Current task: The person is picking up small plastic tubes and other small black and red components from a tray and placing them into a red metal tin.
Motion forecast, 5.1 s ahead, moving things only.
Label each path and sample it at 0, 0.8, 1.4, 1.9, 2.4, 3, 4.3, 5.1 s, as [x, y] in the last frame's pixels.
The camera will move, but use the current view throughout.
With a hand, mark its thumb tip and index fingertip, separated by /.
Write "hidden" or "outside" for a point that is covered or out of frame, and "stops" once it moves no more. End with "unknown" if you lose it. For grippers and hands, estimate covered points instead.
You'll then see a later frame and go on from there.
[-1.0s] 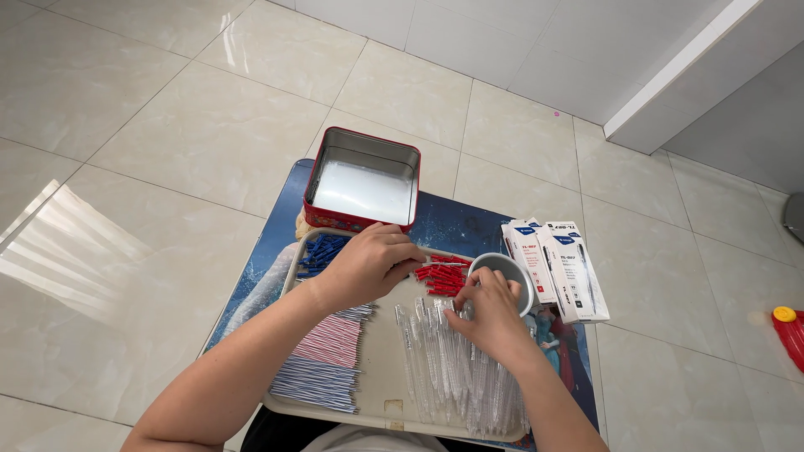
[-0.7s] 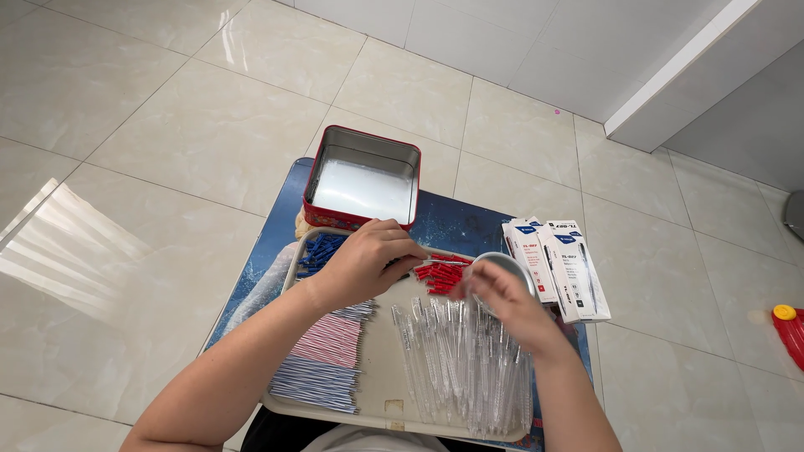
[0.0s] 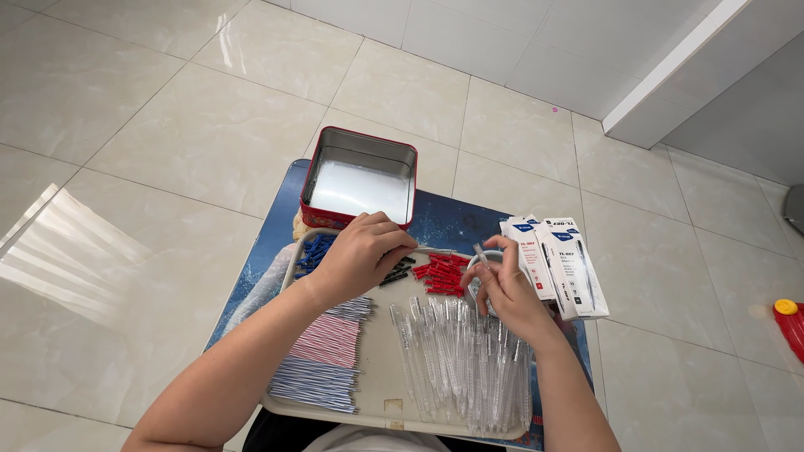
clear plastic pen barrel: [486, 267] [468, 268] [491, 264] [499, 260] [484, 267] [480, 271] [481, 274] [479, 279]
black pen clicker piece: hidden hidden hidden [382, 251] [416, 252] [422, 253] [426, 259] [430, 267]
left hand: [409, 248]/[412, 248] [407, 251]/[408, 252] [399, 253]/[397, 243] [378, 262]/[379, 249] [401, 251]/[402, 245] [409, 256]/[408, 254] [413, 258]/[413, 264] [417, 265]/[417, 272]
right hand: [480, 265]/[481, 246] [462, 270]/[456, 261] [473, 267]/[472, 254] [479, 257]/[479, 247] [467, 267]/[464, 256] [461, 271]/[460, 261] stops

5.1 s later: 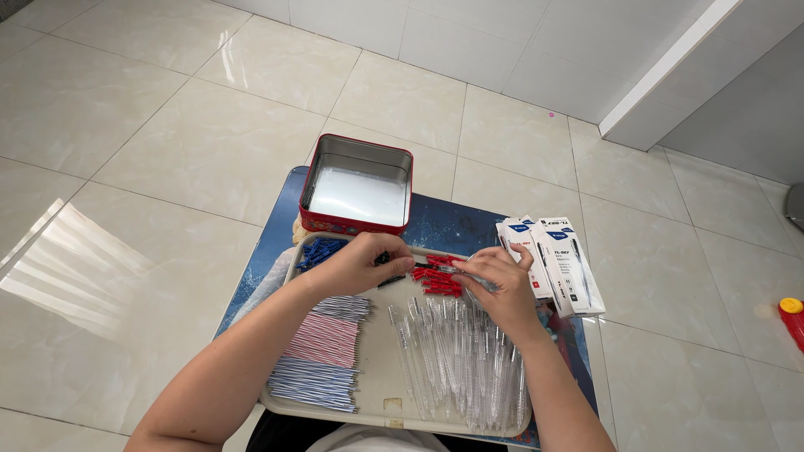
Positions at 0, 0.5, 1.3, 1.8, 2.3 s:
clear plastic pen barrel: [475, 277] [460, 285] [459, 285] [459, 289] [448, 281]
black pen clicker piece: [426, 266] [434, 279] [434, 278] [435, 283] [432, 277]
left hand: [412, 265]/[413, 271] [421, 281]/[423, 284] stops
right hand: [455, 275]/[453, 266] [446, 285]/[444, 276] [445, 286]/[443, 275] [445, 289]/[444, 280] [438, 299]/[443, 268]

